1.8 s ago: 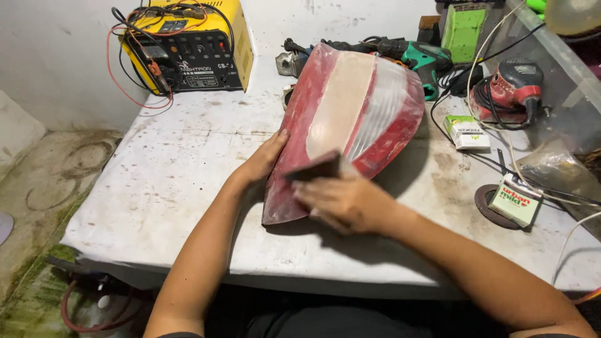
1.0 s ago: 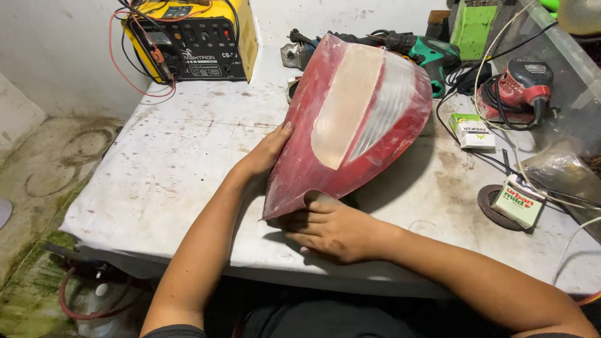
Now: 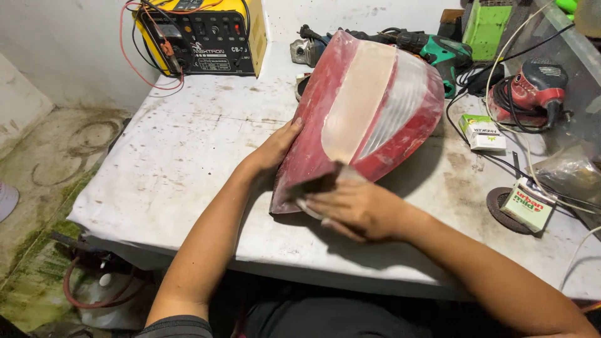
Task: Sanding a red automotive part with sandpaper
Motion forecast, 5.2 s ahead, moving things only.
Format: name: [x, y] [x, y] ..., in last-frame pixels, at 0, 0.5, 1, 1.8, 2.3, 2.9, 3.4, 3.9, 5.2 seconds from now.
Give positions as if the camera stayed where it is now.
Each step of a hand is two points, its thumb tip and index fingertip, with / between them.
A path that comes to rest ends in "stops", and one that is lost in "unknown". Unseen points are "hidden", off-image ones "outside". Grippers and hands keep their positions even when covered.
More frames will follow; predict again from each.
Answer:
sheet of sandpaper: [321, 184] [331, 164] [345, 141] [308, 196] [309, 198] [316, 189] [332, 166] [429, 93] [407, 109]
right hand: [322, 223]/[304, 207] [333, 204]/[316, 190] [342, 184]/[330, 166] [304, 233]/[289, 222] [305, 237]/[290, 228] [312, 229]/[297, 218] [326, 208]/[313, 192] [437, 104]/[426, 98] [424, 150]/[383, 126]

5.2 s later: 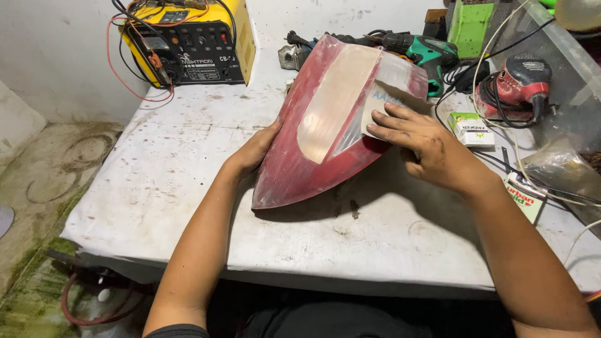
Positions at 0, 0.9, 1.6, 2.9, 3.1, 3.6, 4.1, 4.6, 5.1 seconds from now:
sheet of sandpaper: [390, 110] [426, 92] [394, 98] [302, 188] [347, 125] [364, 117] [355, 125] [351, 125] [347, 127]
left hand: [292, 118]/[301, 125] [271, 116]/[290, 123] [285, 118]/[293, 123] stops
right hand: [409, 149]/[367, 127] [449, 96]/[453, 88] [379, 126]/[368, 105] [295, 256]/[273, 209] [321, 190]/[319, 132] [330, 177]/[335, 120] [324, 185]/[327, 130] [320, 185]/[326, 131] [318, 195]/[321, 136]

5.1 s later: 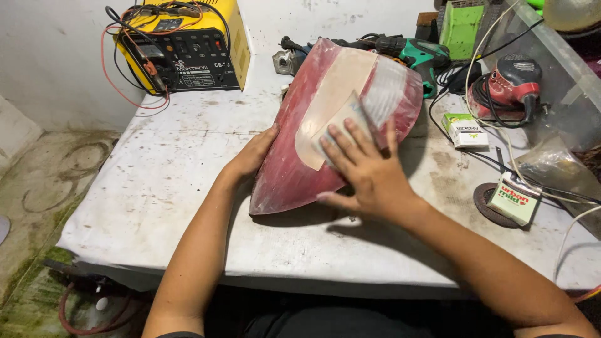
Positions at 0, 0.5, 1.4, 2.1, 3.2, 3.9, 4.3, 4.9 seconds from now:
sheet of sandpaper: [346, 131] [323, 152] [365, 114] [312, 170] [304, 176] [356, 118] [304, 178] [304, 185]
left hand: [281, 125]/[292, 130] [280, 122]/[291, 127] [281, 123]/[291, 127] [280, 124]/[289, 129] [275, 118]/[293, 133] [274, 118]/[292, 134] [268, 121]/[289, 129] [267, 121]/[282, 124]
right hand: [318, 200]/[320, 142] [308, 223]/[301, 165] [337, 169]/[338, 124] [304, 247]/[290, 188] [296, 250]/[285, 182] [330, 179]/[336, 120] [295, 245]/[283, 181] [299, 254]/[283, 189]

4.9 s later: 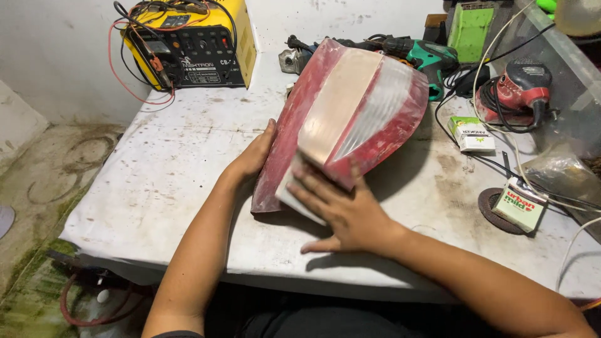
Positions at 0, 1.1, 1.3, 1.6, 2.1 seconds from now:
sheet of sandpaper: [308, 185] [379, 112] [414, 99] [411, 100] [419, 97]
left hand: [273, 120]/[287, 123] [282, 119]/[297, 133] stops
right hand: [301, 255]/[287, 189] [372, 148]/[362, 117] [435, 97]/[427, 89] [450, 86]/[436, 85] [417, 128]/[404, 87]

